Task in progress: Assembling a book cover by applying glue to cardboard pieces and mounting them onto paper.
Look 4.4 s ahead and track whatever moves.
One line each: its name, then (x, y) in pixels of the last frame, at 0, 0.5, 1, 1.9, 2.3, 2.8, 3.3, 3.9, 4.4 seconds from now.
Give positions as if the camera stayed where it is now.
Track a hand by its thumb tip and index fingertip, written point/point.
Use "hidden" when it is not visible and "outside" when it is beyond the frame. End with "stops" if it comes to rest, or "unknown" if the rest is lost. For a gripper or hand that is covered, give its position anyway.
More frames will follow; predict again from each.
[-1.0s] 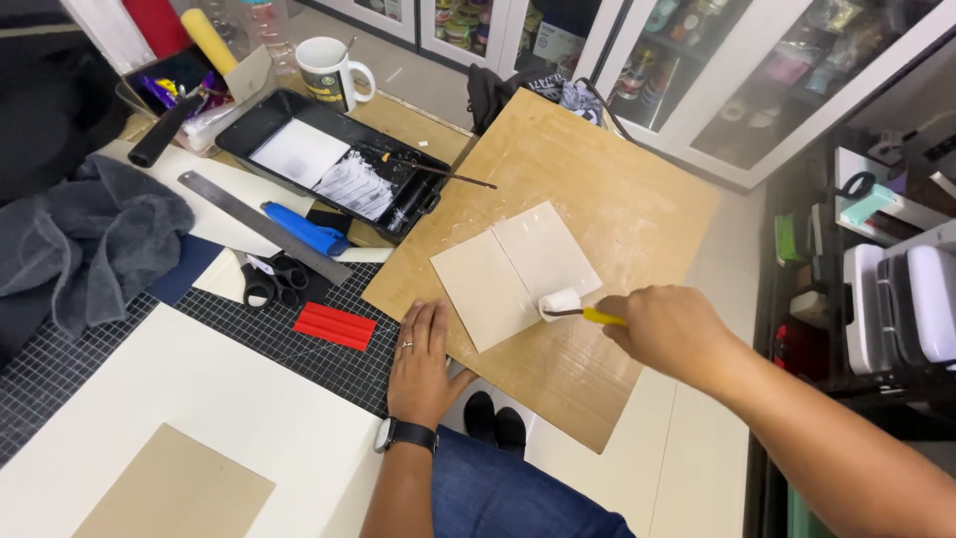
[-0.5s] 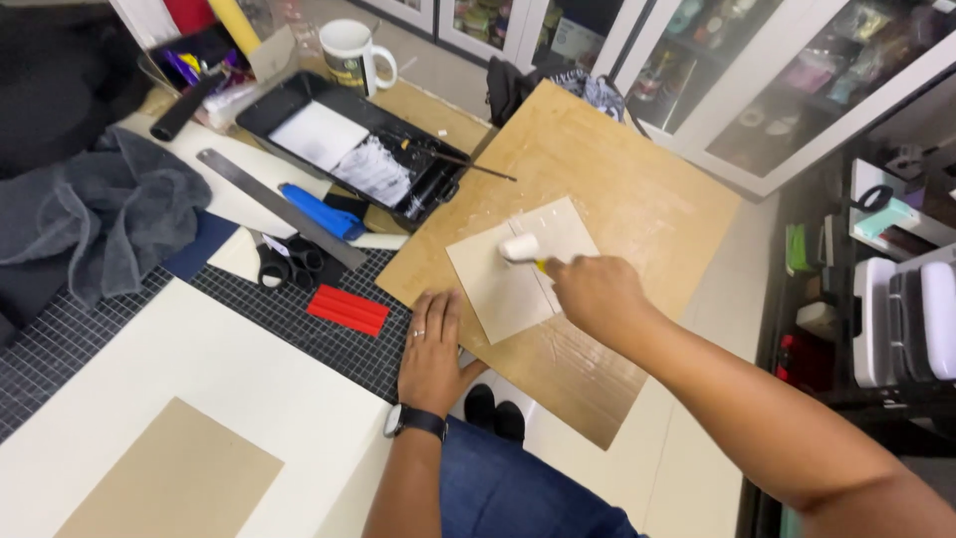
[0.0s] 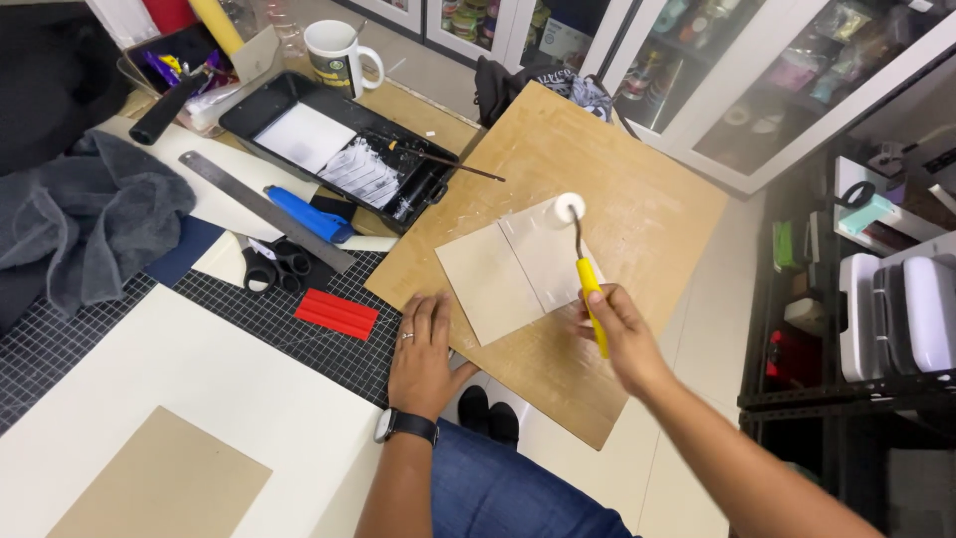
small glue roller with yellow handle: (584, 266) (598, 248) (585, 298) (577, 304) (587, 271) (611, 286) (624, 283) (613, 257) (649, 304)
right hand: (594, 289)/(582, 295) (596, 271)/(586, 275) (599, 320)/(594, 303) (594, 323)/(586, 306) (603, 283)/(600, 268) (627, 304)/(622, 287) (640, 294)/(634, 278) (628, 276)/(622, 258) (670, 325)/(663, 308)

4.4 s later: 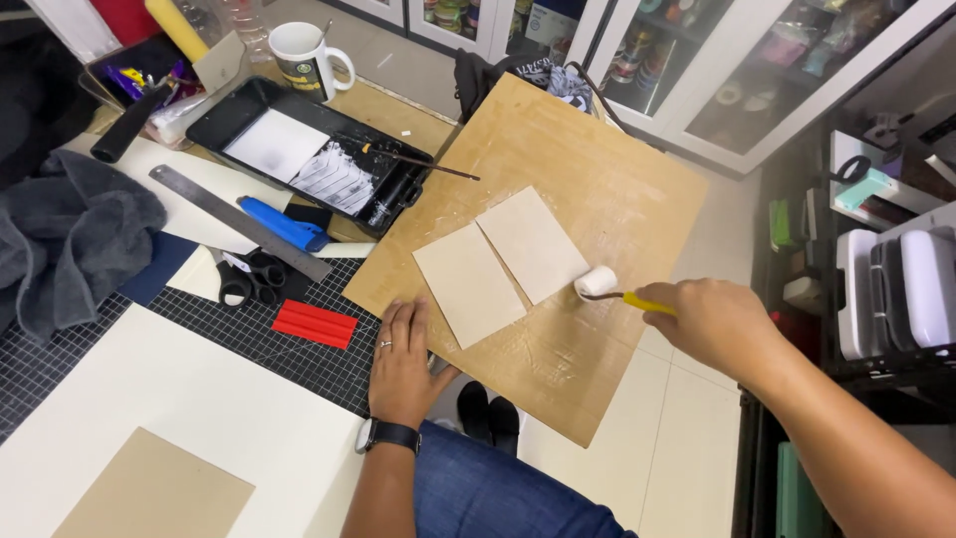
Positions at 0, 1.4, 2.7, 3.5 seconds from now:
small glue roller with yellow handle: (629, 299) (470, 279) (486, 364) (512, 352)
left hand: (461, 371)/(424, 303) (458, 370)/(416, 302) (456, 371)/(402, 297) (456, 369)/(403, 297)
right hand: (651, 319)/(643, 302) (487, 303)/(490, 290) (501, 386)/(505, 373) (530, 371)/(531, 354)

